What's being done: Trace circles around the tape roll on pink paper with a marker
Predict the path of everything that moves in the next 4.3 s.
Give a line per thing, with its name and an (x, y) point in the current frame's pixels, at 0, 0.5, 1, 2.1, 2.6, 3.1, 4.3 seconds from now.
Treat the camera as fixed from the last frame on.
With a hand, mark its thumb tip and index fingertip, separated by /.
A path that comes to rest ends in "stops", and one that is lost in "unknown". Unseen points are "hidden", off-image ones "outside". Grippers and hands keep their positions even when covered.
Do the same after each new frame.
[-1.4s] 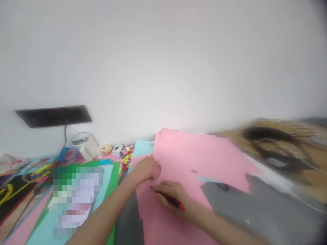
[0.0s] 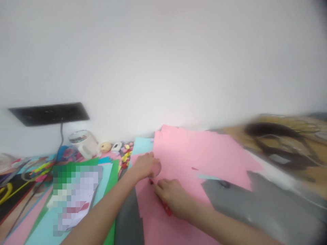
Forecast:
red and black marker pen: (160, 197) (178, 179) (176, 175) (148, 137) (132, 159) (144, 143) (194, 165)
thin tape roll ring: (153, 167) (153, 167) (153, 167) (153, 167) hidden hidden (175, 162)
left hand: (151, 175)/(157, 166) (151, 173)/(157, 167) (152, 174)/(157, 166) (158, 171)/(160, 168) unknown
right hand: (164, 203)/(158, 196) (172, 177)/(166, 175) (171, 175)/(170, 179) (145, 143)/(145, 147) (134, 170)/(138, 166) (142, 148)/(146, 150) (189, 158)/(185, 162)

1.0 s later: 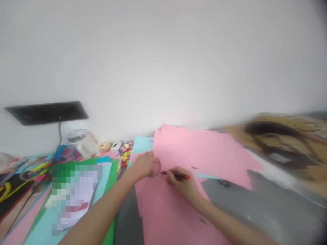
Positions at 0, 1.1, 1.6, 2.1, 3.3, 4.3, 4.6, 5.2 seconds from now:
red and black marker pen: (176, 175) (148, 137) (132, 158) (144, 142) (194, 165) (191, 167) (200, 162) (186, 142)
thin tape roll ring: (152, 167) (152, 167) hidden hidden (175, 161) stops
right hand: (171, 175)/(169, 179) (144, 143)/(145, 146) (133, 169)/(138, 166) (142, 147)/(146, 149) (189, 157)/(185, 162) (184, 167)/(182, 163) (193, 157)/(189, 154) (180, 144)/(178, 150)

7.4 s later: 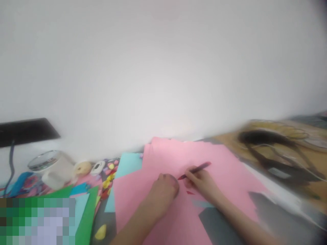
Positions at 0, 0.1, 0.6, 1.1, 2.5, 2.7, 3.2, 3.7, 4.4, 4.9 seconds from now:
red and black marker pen: (195, 171) (196, 174) (198, 180) (201, 187) (203, 219) (196, 228) (182, 229) (202, 220) (149, 172) (147, 173)
left hand: (166, 199)/(175, 197) (165, 197)/(173, 197) (165, 195)/(175, 192) (164, 195)/(177, 189) (168, 193)/(175, 190) (165, 192)/(172, 191) (165, 195)/(173, 190) (166, 193)/(174, 191) (166, 198)/(174, 183) (169, 200)/(174, 183)
right hand: (185, 171)/(189, 181) (187, 171)/(190, 180) (188, 178)/(189, 183) (192, 186)/(191, 191) (192, 212)/(186, 211) (185, 220)/(174, 216) (173, 217)/(168, 217) (191, 213)/(185, 212) (147, 179)/(151, 176) (146, 182)/(150, 176)

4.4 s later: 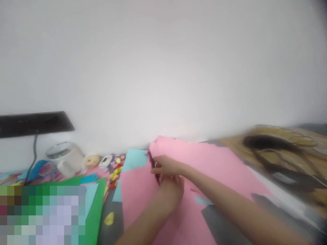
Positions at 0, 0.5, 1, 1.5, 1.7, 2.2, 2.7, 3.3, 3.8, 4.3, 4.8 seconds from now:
red and black marker pen: (154, 167) (152, 168) (168, 154) (200, 202) (178, 215) (175, 216) (179, 223) (185, 234) (172, 236) stops
thin tape roll ring: hidden hidden (173, 183) (173, 183) (173, 183) (173, 183) (172, 182) (152, 219) (151, 230) (152, 229) (153, 225)
left hand: (170, 192)/(177, 180) (172, 195)/(177, 180) (170, 187)/(177, 183) (172, 192)/(181, 180) (171, 189)/(181, 179) (170, 190)/(180, 180) (170, 187)/(172, 187) (138, 235)/(146, 241) outside/(147, 242) outside/(156, 235) (156, 242)/(159, 221)
right hand: (153, 173)/(156, 171) (150, 176)/(154, 171) (166, 158)/(170, 158) (191, 195)/(187, 199) (177, 211)/(166, 210) (174, 208)/(164, 208) unknown

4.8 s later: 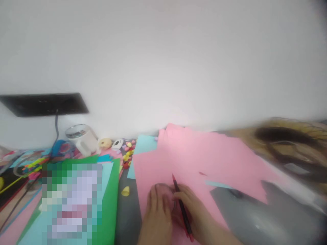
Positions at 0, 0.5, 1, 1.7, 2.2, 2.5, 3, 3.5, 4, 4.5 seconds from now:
red and black marker pen: (182, 208) (182, 173) (164, 164) (166, 164) (185, 168) (184, 171) (195, 184) (202, 207) (206, 229) outside
left hand: (166, 212)/(169, 196) (159, 209)/(167, 195) (166, 212)/(171, 195) (161, 208)/(169, 193) (159, 204)/(169, 191) (159, 203)/(168, 191) (164, 203)/(170, 198) (166, 203)/(172, 197) (166, 205)/(172, 196) (167, 208)/(172, 195)
right hand: (174, 212)/(171, 203) (175, 169)/(169, 172) (159, 169)/(161, 165) (160, 171)/(162, 165) (178, 173)/(183, 168) (177, 178)/(181, 172) (185, 191)/(187, 188) (189, 213)/(190, 210) (193, 222)/(186, 220) (194, 241)/(181, 230)

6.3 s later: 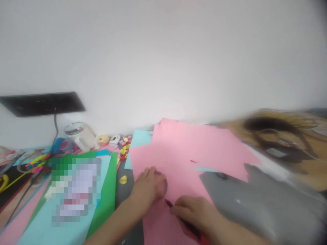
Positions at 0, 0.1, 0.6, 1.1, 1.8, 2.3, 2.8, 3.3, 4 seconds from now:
red and black marker pen: (187, 223) (191, 205) (141, 164) (129, 180) (148, 155) (208, 167) (201, 178) (192, 164) (183, 151)
thin tape roll ring: (156, 185) (156, 185) (156, 187) (156, 186) (156, 185) (155, 185) (167, 186) (172, 181) (173, 180)
pink paper sheet: (170, 199) (170, 199) (170, 199) (170, 199) (170, 199) (170, 199) (166, 195) (163, 189) (163, 189)
left hand: (158, 190)/(164, 181) (158, 189)/(164, 182) (158, 197)/(164, 179) unknown
right hand: (178, 217)/(172, 217) (180, 203)/(174, 202) (141, 167)/(142, 166) (132, 187)/(132, 181) (147, 157)/(148, 156) (204, 161)/(203, 170) (198, 171)/(195, 181) unknown

